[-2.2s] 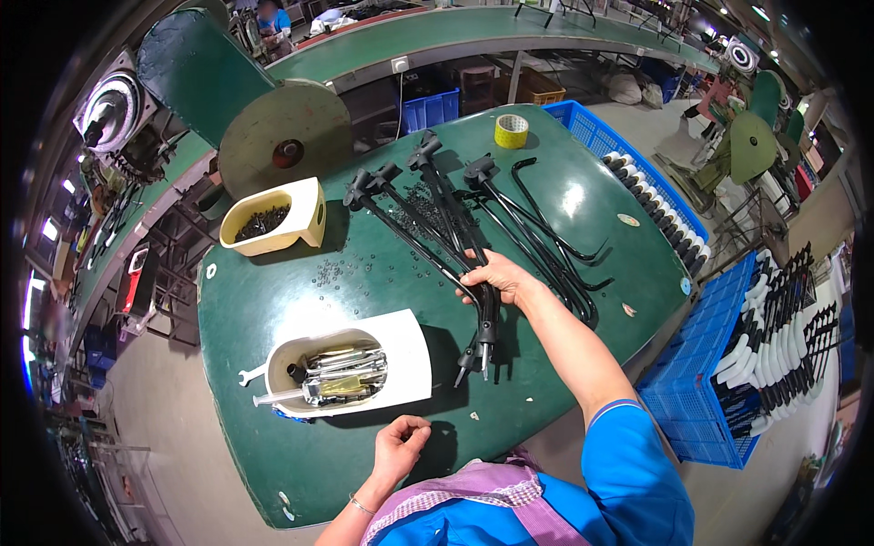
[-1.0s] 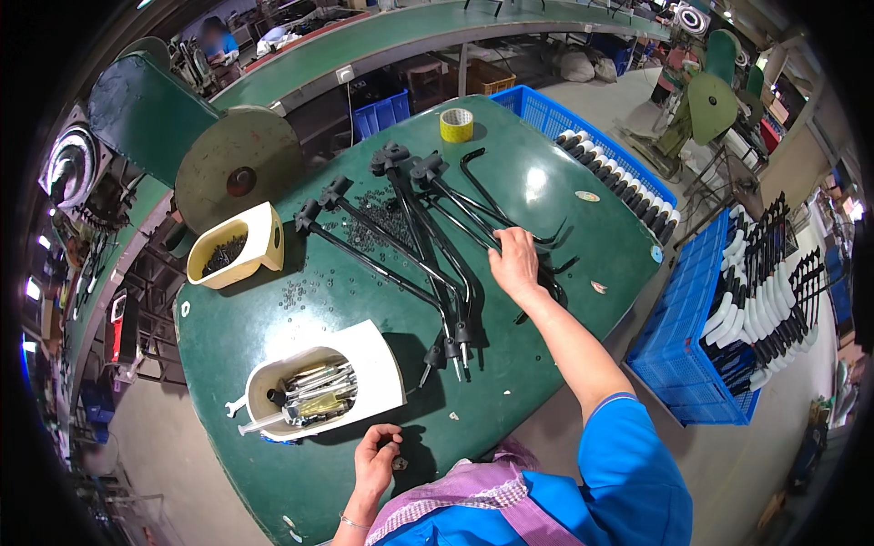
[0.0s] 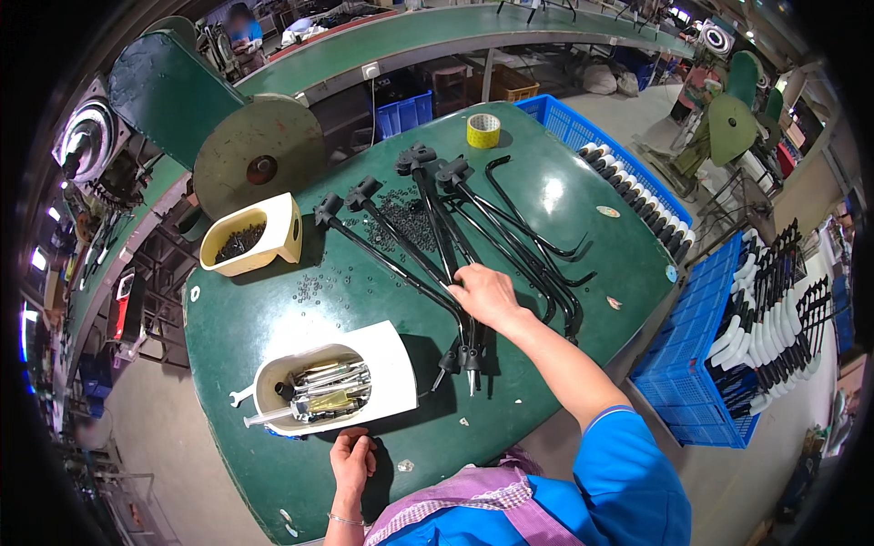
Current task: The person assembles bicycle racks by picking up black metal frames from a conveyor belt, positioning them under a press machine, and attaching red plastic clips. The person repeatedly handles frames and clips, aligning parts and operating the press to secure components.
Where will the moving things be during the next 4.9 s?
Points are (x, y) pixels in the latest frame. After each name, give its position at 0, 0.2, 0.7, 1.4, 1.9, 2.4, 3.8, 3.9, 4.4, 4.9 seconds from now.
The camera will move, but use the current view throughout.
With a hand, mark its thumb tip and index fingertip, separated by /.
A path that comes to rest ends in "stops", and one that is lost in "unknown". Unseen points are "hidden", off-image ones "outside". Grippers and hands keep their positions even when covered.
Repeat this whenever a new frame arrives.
left hand: (364, 437)/(366, 433) (364, 436)/(366, 432) (364, 437)/(366, 431) (362, 435)/(363, 431) (361, 436)/(361, 432) (366, 429)/(376, 428) (340, 489)/(342, 488) (341, 487)/(343, 487) (347, 486)/(348, 485) (352, 500)/(352, 495)
right hand: (453, 288)/(463, 281) (476, 285)/(482, 277) (476, 322)/(481, 316) (495, 342)/(498, 345) (493, 346)/(497, 350) (496, 338)/(500, 341) (495, 322)/(500, 329) stops

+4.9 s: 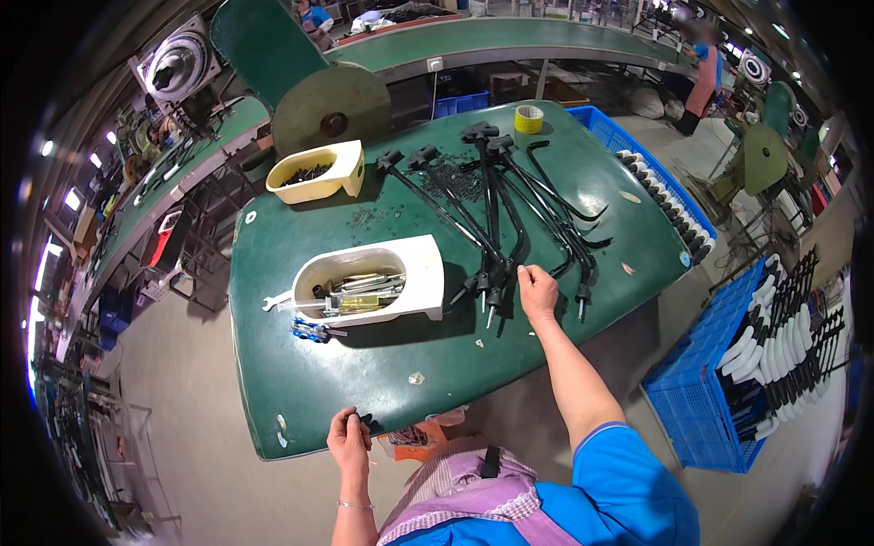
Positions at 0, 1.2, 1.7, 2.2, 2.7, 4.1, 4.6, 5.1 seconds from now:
small black plastic plug: (366, 419) (220, 491) (202, 419) (175, 320) (184, 267) hidden (168, 195) (159, 173)
left hand: (353, 416)/(355, 412) (220, 490)/(219, 485) (203, 420)/(203, 416) (173, 322)/(175, 319) (182, 269)/(185, 267) (181, 197)/(182, 196) (167, 196)/(169, 196) (157, 174)/(159, 174)
right hand: (520, 267)/(524, 274) (267, 357)/(274, 358) (269, 351)/(274, 353) (210, 291)/(212, 291) (195, 246)/(197, 245) (186, 163)/(188, 160) (197, 153)/(198, 153) (184, 136)/(185, 129)

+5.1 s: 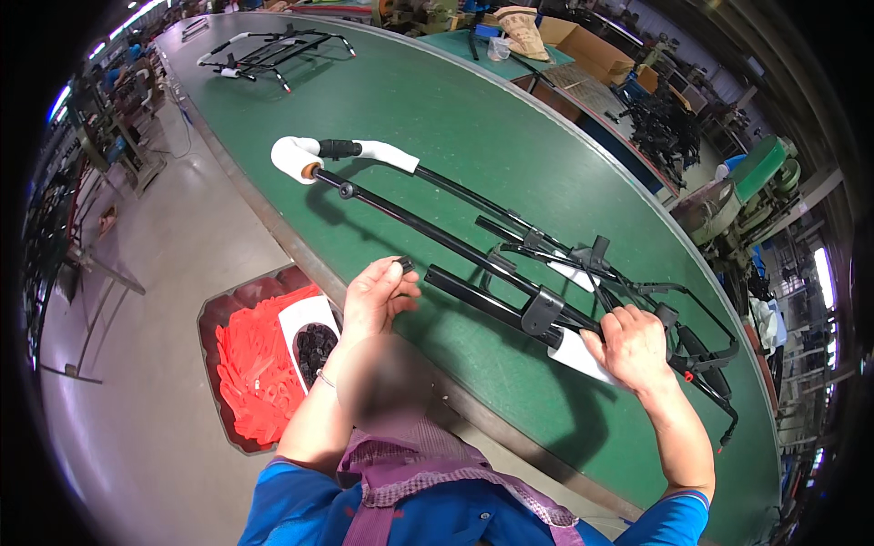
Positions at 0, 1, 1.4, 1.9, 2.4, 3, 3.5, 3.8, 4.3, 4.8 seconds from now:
small black plastic plug: (404, 265) (465, 268) (476, 274) (529, 257) hidden (790, 418) hidden hidden hidden outside
black tubular frame with white sleeves: (539, 280) (606, 304) (618, 313) (647, 299) (760, 372) (751, 492) hidden hidden hidden outside
left hand: (395, 265)/(405, 261) (491, 273)/(476, 255) (508, 276)/(493, 257) (568, 264)/(548, 235) unknown
right hand: (586, 335)/(611, 335) (646, 345)/(661, 314) (657, 354)/(681, 314) (682, 289)/(697, 296) unknown

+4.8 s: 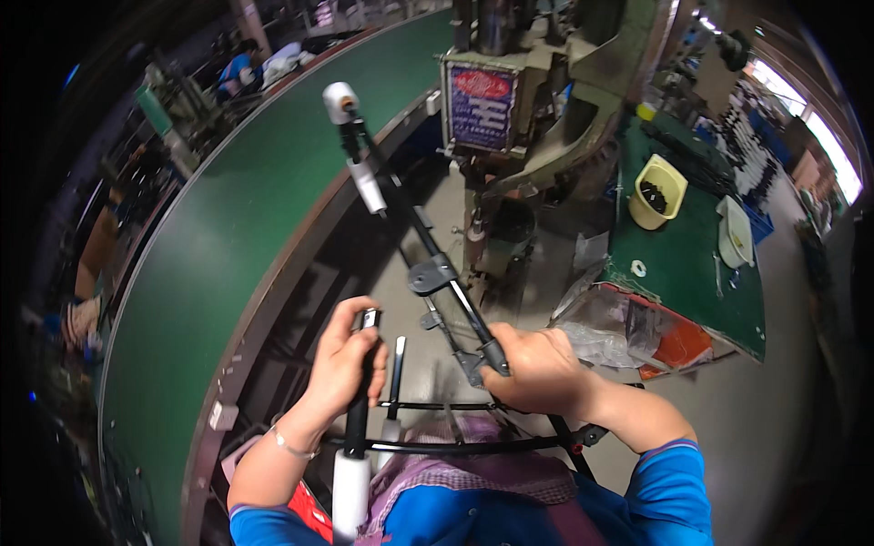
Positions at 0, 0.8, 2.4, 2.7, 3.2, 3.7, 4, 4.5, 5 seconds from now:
black tubular frame with white sleeves: (437, 362) (461, 349) (494, 277) (492, 287) (496, 285) (474, 273) (479, 280) (506, 267) (500, 275)
red plastic clip: hidden hidden hidden hidden hidden hidden hidden (297, 505) (253, 441)
left hand: (371, 331)/(379, 307) (447, 308)/(450, 283) (474, 215)/(478, 228) (473, 223)/(478, 237) (471, 221)/(479, 228) (407, 254)/(400, 240) (272, 450)/(272, 447) (309, 489)/(310, 495) (258, 436)/(260, 433)
right hand: (491, 366)/(501, 344) (508, 360)/(519, 343) (527, 271)/(531, 254) (526, 281)/(532, 262) (529, 270)/(533, 263) (533, 265)/(535, 243) (555, 248)/(551, 236) (567, 234)/(567, 221) (553, 242)/(556, 230)

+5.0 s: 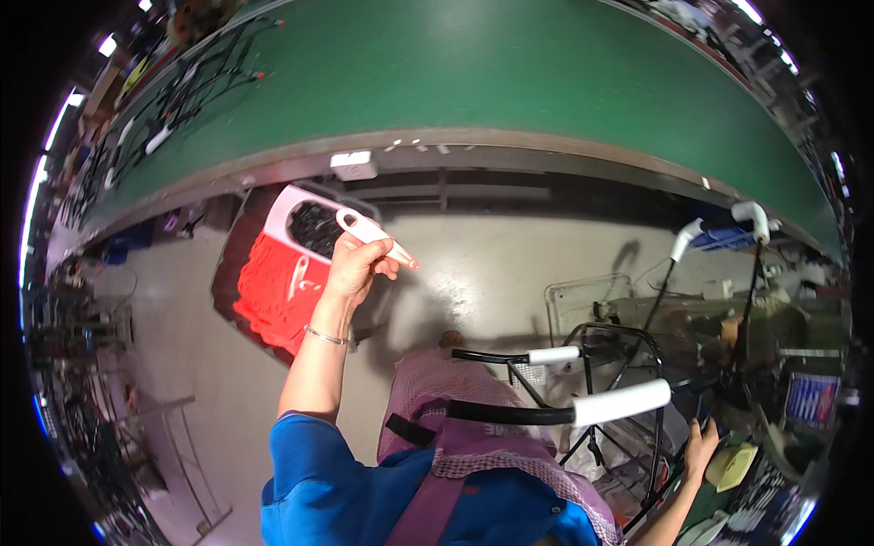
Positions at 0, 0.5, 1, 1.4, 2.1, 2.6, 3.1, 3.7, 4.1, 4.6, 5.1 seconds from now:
black tubular frame with white sleeves: (655, 382) (657, 398) (679, 416) (685, 411) (691, 410) (693, 409) (699, 409) (727, 426) (761, 421) (731, 50) outside
red plastic clip: (376, 238) (789, 435) (769, 387) (754, 368) (749, 362) (749, 358) (741, 349) (767, 379) hidden hidden outside
left hand: (388, 241)/(392, 239) (635, 291)/(634, 274) (723, 346)/(723, 339) (710, 348)/(711, 339) (707, 347)/(706, 340) (707, 347)/(706, 342) (692, 375)/(685, 376) (696, 422)/(688, 407) (789, 461)/(778, 439) unknown
right hand: (698, 423)/(705, 419) (676, 427)/(696, 413) (674, 425)/(693, 415) (671, 430)/(685, 424) (670, 432)/(680, 431) (673, 435)/(683, 430) (677, 439)/(689, 432) (681, 465)/(713, 446) (750, 486)/(793, 466) unknown

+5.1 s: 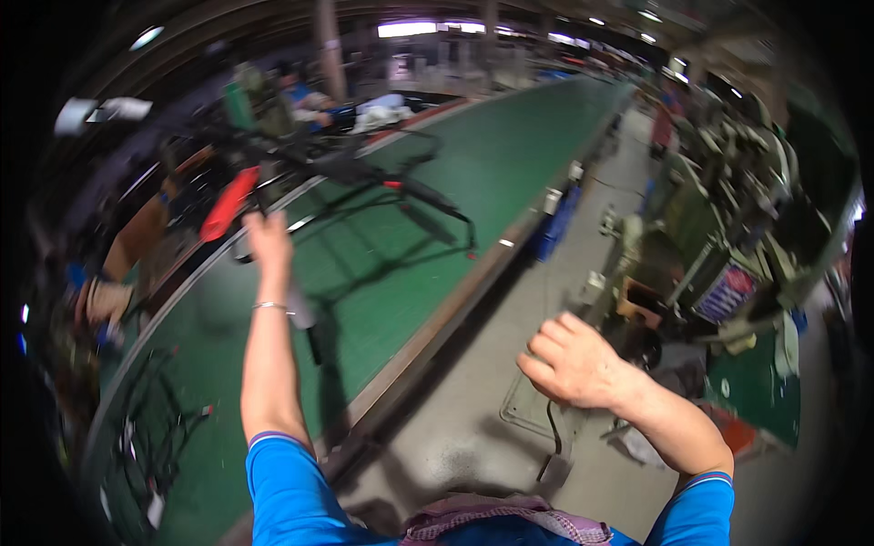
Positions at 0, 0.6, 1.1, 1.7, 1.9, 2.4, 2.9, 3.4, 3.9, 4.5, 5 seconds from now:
black tubular frame with white sleeves: (307, 191) (321, 222) (389, 173) stops
red plastic clip: (229, 203) (233, 193) (354, 141) stops
left hand: (268, 207)/(252, 202) (265, 205)/(245, 202) (397, 359)/(385, 347) (390, 457)/(386, 455) (402, 456)/(398, 457) (422, 468)/(418, 459) (439, 468)/(435, 459) (450, 481)/(443, 474) (453, 483)/(444, 477) (415, 525)/(412, 523) outside/(318, 544)
right hand: (538, 375)/(533, 364) (635, 394)/(636, 391) (629, 334)/(631, 336) (635, 369)/(638, 373) (632, 349)/(636, 352) (658, 334)/(652, 341) (633, 350)/(639, 359) (685, 336)/(686, 341) (663, 329)/(664, 332) (664, 346)/(664, 347) (551, 432)/(552, 433)

